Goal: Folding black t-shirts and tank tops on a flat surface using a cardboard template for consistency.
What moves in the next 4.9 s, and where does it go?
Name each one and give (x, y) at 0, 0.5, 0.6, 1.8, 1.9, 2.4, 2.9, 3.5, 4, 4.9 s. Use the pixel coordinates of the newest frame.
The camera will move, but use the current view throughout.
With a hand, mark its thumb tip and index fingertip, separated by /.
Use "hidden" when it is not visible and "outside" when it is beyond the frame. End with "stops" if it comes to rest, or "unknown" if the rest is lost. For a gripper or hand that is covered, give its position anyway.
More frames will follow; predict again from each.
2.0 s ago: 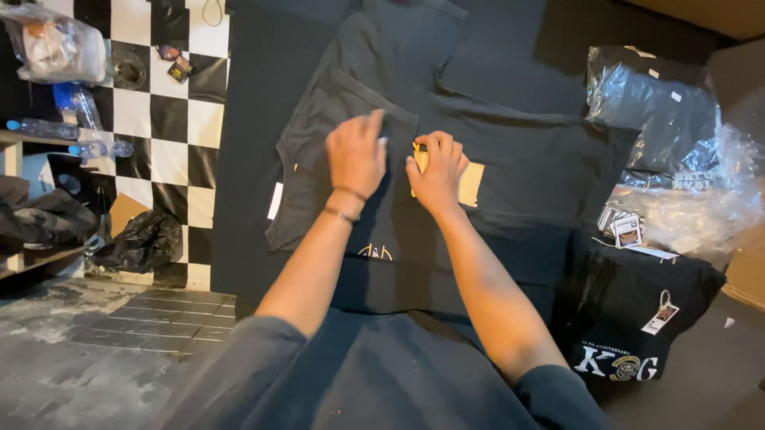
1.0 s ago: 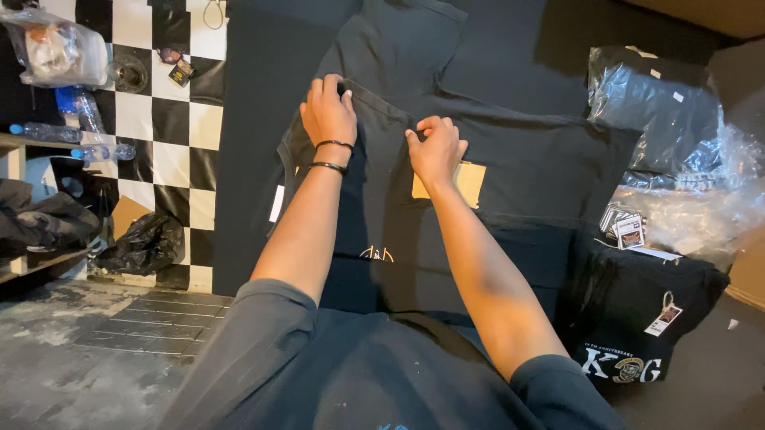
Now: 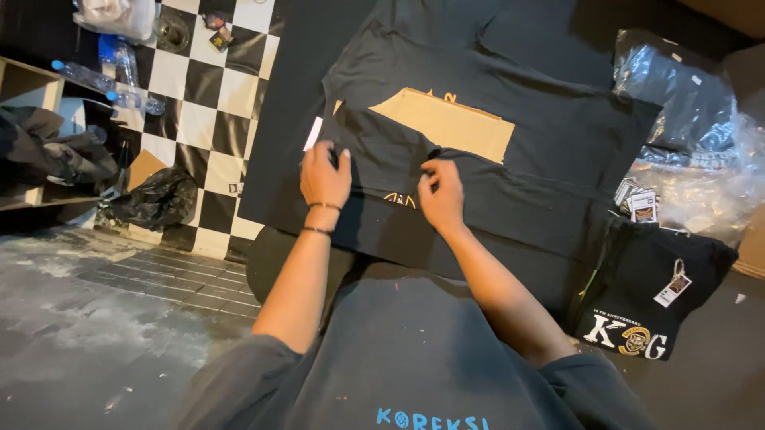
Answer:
black t-shirt with white neck label: (466, 155) (465, 154) (464, 153) (470, 153) (471, 155) (464, 161) (470, 161) (476, 158) stops
left hand: (345, 153)/(331, 147) (350, 104)/(342, 103) (350, 105)/(344, 104) (375, 135)/(363, 102) (376, 136)/(363, 103) (394, 152)/(389, 121) (378, 153)/(378, 116) (402, 153)/(403, 122) (425, 164)/(424, 133) (423, 164)/(423, 133)
right hand: (426, 177)/(423, 166) (442, 146)/(445, 141) (442, 147)/(445, 139) (404, 164)/(423, 128) (404, 165)/(423, 128) (397, 171)/(409, 138) (398, 174)/(410, 140) (530, 176)/(552, 152) (541, 213)/(564, 192) (538, 211)/(573, 185)

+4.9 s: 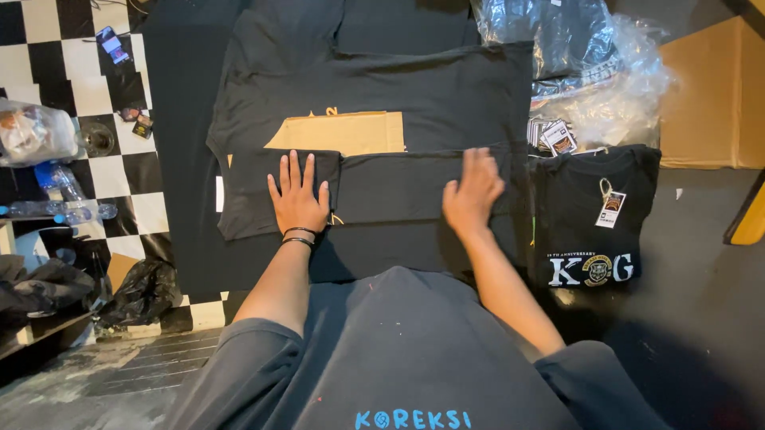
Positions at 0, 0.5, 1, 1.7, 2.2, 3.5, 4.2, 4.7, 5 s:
black t-shirt with white neck label: (377, 155) (374, 155) (373, 153) (375, 157) (377, 153) (378, 158) (365, 138) (342, 100) (368, 145)
left hand: (325, 182)/(312, 154) (325, 181)/(312, 153) (324, 181)/(310, 154) (373, 201)/(363, 170) (374, 208)/(363, 169) (324, 182)/(306, 154) (291, 128)/(271, 103) stops
right hand: (454, 184)/(470, 149) (463, 190)/(481, 164) (426, 181)/(433, 152) (393, 205)/(398, 172) (448, 188)/(460, 159) (472, 184)/(488, 156) (368, 70)/(374, 43) (325, 5)/outside (311, 136)/(307, 130)

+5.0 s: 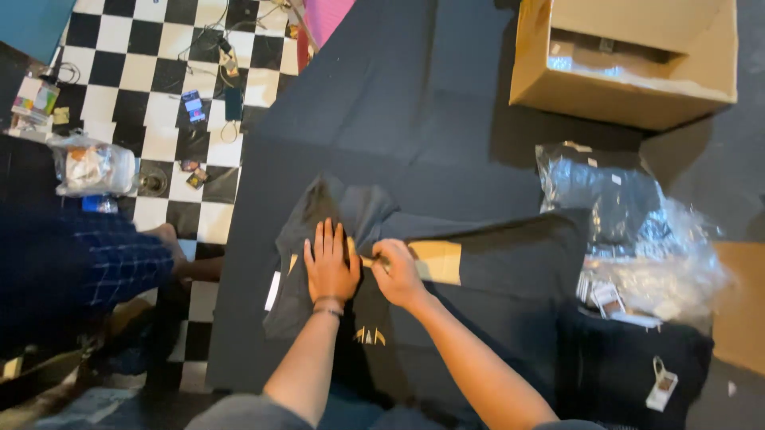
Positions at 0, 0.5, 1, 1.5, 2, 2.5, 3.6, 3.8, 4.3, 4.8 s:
black t-shirt with white neck label: (428, 281) (428, 298) (421, 298) (421, 298) (409, 297) (406, 293) (415, 298) (416, 306) stops
left hand: (354, 248)/(341, 225) (358, 284)/(358, 271) (345, 318)/(340, 311) (334, 311)/(332, 297) (310, 244)/(301, 251) (304, 253)/(294, 252) (328, 260)/(302, 232) (317, 269)/(290, 245) (309, 293)/(299, 294) (291, 292)/(282, 290)
right hand: (375, 261)/(373, 257) (373, 294)/(364, 285) (505, 268)/(496, 264) (549, 316)/(559, 293) (338, 320)/(343, 302) (348, 371)/(346, 371) (355, 335)/(356, 306) (366, 349)/(378, 317) (376, 330)/(391, 320) (383, 332)/(391, 322)

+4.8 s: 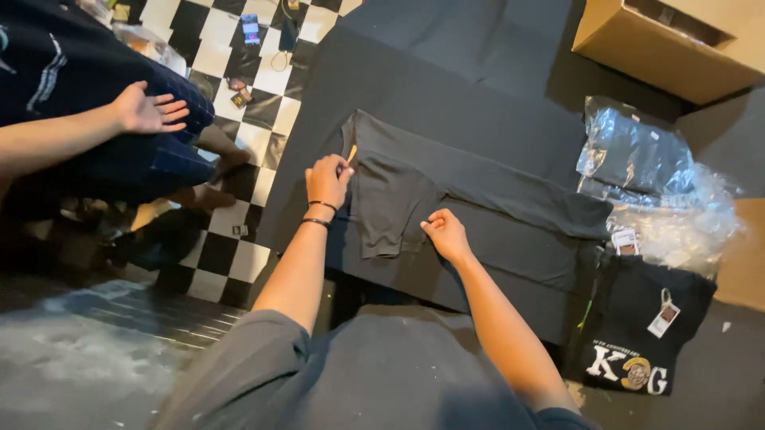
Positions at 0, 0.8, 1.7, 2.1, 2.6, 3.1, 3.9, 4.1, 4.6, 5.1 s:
left hand: (350, 172)/(344, 167) (368, 197)/(359, 198) (363, 200)/(352, 197) (373, 236)/(367, 240) (356, 170)/(353, 167) (357, 169)/(353, 165) (360, 166)/(363, 150) (360, 157)/(361, 152) (358, 159)/(358, 152) (358, 144)/(355, 142)
right hand: (423, 227)/(430, 222) (424, 230)/(430, 222) (427, 236)/(428, 235) (439, 247)/(437, 250) (437, 245)/(441, 252) (362, 190)/(378, 178) (390, 171)/(393, 168) (398, 172)/(399, 169) (392, 177)/(392, 176) (389, 183)/(388, 182)

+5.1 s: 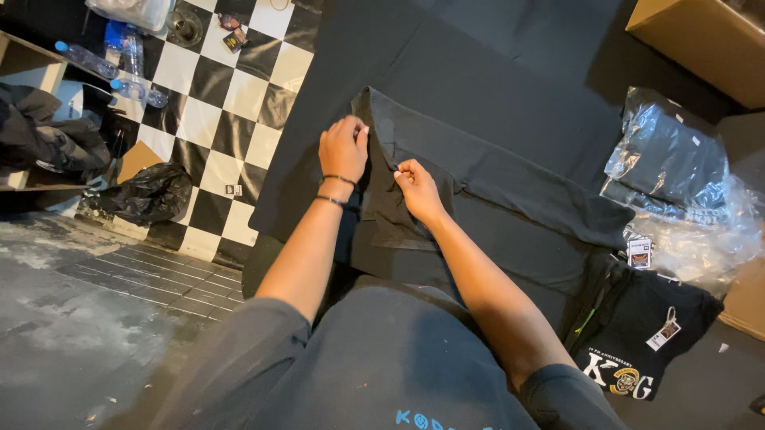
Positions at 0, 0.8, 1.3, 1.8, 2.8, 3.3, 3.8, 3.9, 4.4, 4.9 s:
left hand: (367, 132)/(362, 131) (369, 196)/(358, 183) (365, 210)/(358, 196) (367, 209)/(359, 195) (371, 191)/(364, 191) (378, 144)/(371, 146) (379, 136)/(372, 126) (383, 149)/(376, 139) (372, 197)/(366, 177) (399, 198)/(395, 163)
right hand: (397, 176)/(396, 175) (408, 246)/(404, 224) (505, 159)/(491, 168) (418, 247)/(421, 240) (424, 217)/(432, 211) (430, 215)/(435, 211) (430, 216)/(433, 212) (431, 213)/(433, 208) (419, 185)/(425, 153) (493, 158)/(534, 143)

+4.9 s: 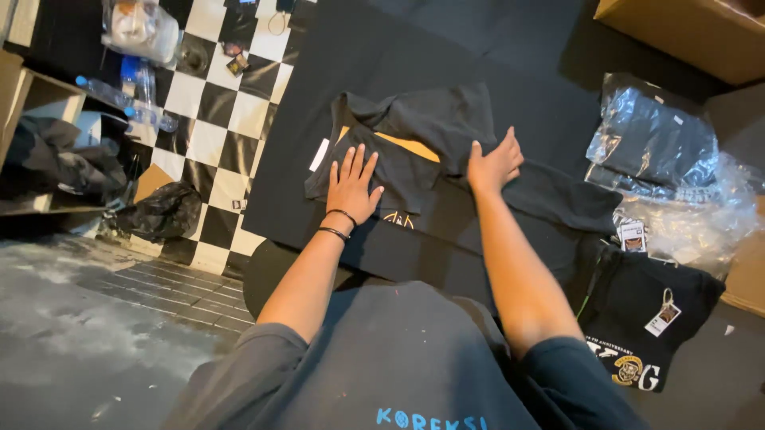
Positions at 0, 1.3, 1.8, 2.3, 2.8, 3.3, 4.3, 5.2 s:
left hand: (381, 188)/(375, 155) (362, 184)/(353, 190) (349, 135)/(344, 132) (349, 91)/(341, 95) (370, 152)/(355, 142) (362, 223)/(352, 225) (346, 243)/(355, 225) (351, 171)/(355, 169)
right hand: (474, 146)/(511, 129) (415, 242)/(400, 234) (402, 244)/(399, 228) (399, 239)/(397, 226) (424, 212)/(438, 199) (429, 230)/(435, 224) (447, 237)/(428, 220) (438, 177)/(440, 180)

